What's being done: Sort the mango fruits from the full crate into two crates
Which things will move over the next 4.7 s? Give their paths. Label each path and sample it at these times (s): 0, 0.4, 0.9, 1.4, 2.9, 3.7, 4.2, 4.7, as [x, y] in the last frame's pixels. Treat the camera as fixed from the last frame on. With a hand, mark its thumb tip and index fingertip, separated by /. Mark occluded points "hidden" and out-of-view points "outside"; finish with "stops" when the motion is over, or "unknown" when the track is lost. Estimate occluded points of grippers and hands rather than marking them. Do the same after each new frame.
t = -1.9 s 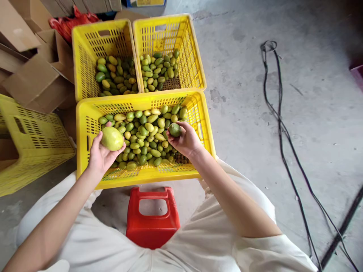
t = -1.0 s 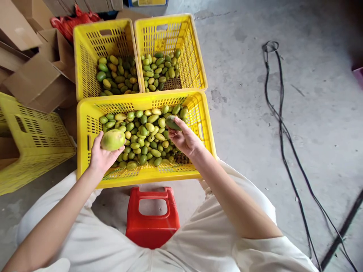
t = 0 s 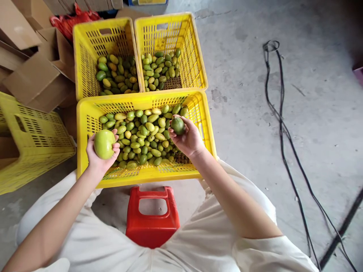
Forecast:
large yellow-green mango: [104, 144] [111, 140] [118, 140] [111, 148] [110, 138] [125, 142] [126, 141] [126, 144]
small dark green mango: [178, 125] [175, 125] [171, 124] [173, 119] [167, 129] [161, 142] [154, 138] [154, 140]
left hand: [96, 133]/[111, 128] [100, 128]/[112, 126] [112, 132]/[114, 131] [104, 131]/[113, 132] [100, 125]/[105, 130] [129, 140]/[123, 136] [133, 143]/[126, 134] [124, 143]/[126, 131]
right hand: [177, 111]/[175, 116] [175, 116]/[174, 118] [173, 114]/[171, 118] [175, 114]/[176, 113] [163, 125]/[165, 116] [146, 139]/[154, 138] [151, 137]/[155, 130] [155, 132]/[152, 130]

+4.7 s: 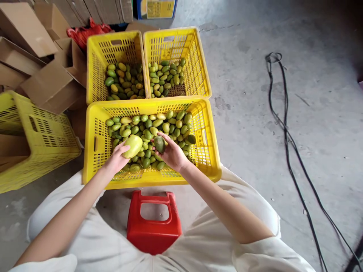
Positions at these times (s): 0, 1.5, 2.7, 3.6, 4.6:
large yellow-green mango: [132, 147] [129, 150] [124, 149] [127, 150] [132, 148]
small dark green mango: [159, 144] [167, 148] [161, 148] stops
left hand: [131, 145]/[132, 134] [130, 145]/[134, 140] [122, 137]/[129, 137] [127, 137]/[130, 139] [128, 140]/[135, 138]
right hand: [161, 136]/[158, 134] [161, 139]/[165, 138] [153, 147]/[156, 140] [154, 149]/[157, 143] [155, 142]/[156, 139]

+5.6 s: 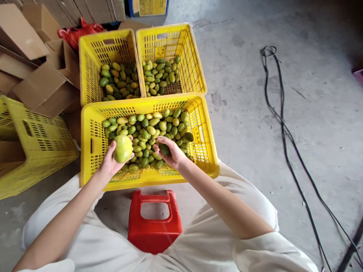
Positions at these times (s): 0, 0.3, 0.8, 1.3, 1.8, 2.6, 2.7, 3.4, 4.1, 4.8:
large yellow-green mango: [123, 149] [119, 149] [127, 144] [123, 150] [125, 143] [124, 144] [121, 147] [130, 148] [125, 149] [124, 150]
small dark green mango: [164, 149] [165, 148] [157, 142] [162, 149] [154, 146] [154, 144] [158, 146] [157, 142] [160, 144] [163, 144]
left hand: [118, 139]/[127, 139] [120, 141]/[123, 139] [126, 139]/[125, 137] [126, 141]/[125, 140] [123, 136]/[124, 135] [117, 137]/[124, 136] [116, 136]/[120, 138] [125, 143]/[131, 135] [126, 141]/[128, 139] [128, 142]/[127, 141]
right hand: [154, 139]/[159, 138] [156, 139]/[160, 137] [155, 135]/[155, 132] [155, 140]/[156, 136] [150, 141]/[151, 135] [154, 139]/[152, 134] [153, 138]/[152, 136] [157, 138]/[155, 132] [157, 137]/[157, 135] [155, 135]/[159, 135]

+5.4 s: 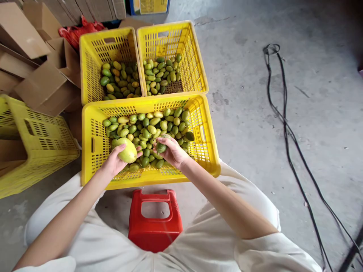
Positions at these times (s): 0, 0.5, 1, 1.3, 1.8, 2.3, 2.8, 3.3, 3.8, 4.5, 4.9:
left hand: [128, 142]/[130, 141] [121, 141]/[127, 133] [126, 141]/[125, 141] [128, 143]/[130, 132] [132, 147]/[127, 135] [128, 145]/[133, 137] [130, 144]/[126, 137] [131, 145]/[125, 137] [131, 145]/[130, 134] [129, 144]/[129, 140] [126, 140]/[127, 136]
right hand: [154, 138]/[162, 137] [161, 140]/[159, 130] [154, 144]/[160, 137] [159, 140]/[160, 134] [154, 139]/[163, 136] [163, 135]/[159, 130] [155, 135]/[160, 136] [156, 139]/[155, 133] [156, 141]/[155, 133] [155, 136]/[161, 138] [153, 140]/[153, 134]

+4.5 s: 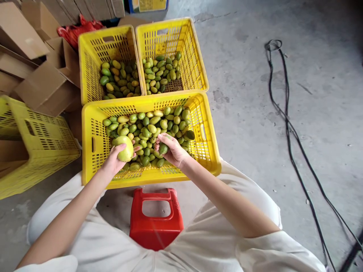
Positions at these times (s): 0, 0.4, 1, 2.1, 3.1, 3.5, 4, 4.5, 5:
small dark green mango: [163, 146] [155, 140] [160, 139] [159, 140] [158, 140] [163, 143] [156, 143] [165, 147] [156, 141]
left hand: [129, 144]/[129, 140] [125, 140]/[127, 135] [128, 142]/[129, 137] [130, 145]/[131, 136] [122, 139]/[131, 137] [126, 143]/[128, 138] [125, 141]/[130, 138] [130, 147]/[129, 141] [128, 142]/[132, 138]
right hand: [155, 135]/[160, 137] [153, 139]/[152, 133] [160, 129]/[155, 130] [160, 134]/[157, 130] [155, 139]/[154, 131] [154, 140]/[158, 133] [150, 141]/[154, 135] [152, 138]/[158, 139] [154, 140]/[154, 133]

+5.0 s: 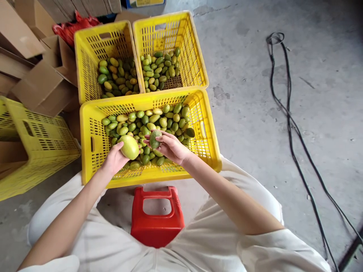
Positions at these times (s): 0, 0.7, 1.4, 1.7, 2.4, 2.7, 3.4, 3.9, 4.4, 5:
small dark green mango: [155, 139] [163, 141] [167, 139] [159, 136] [164, 139] [155, 139] [159, 138] [165, 145] [158, 139] [163, 140]
left hand: [127, 141]/[131, 137] [132, 145]/[132, 134] [132, 146]/[131, 141] [130, 145]/[134, 137] [135, 147]/[133, 140] [128, 143]/[132, 133] [128, 144]/[135, 133] [125, 141]/[127, 140] stops

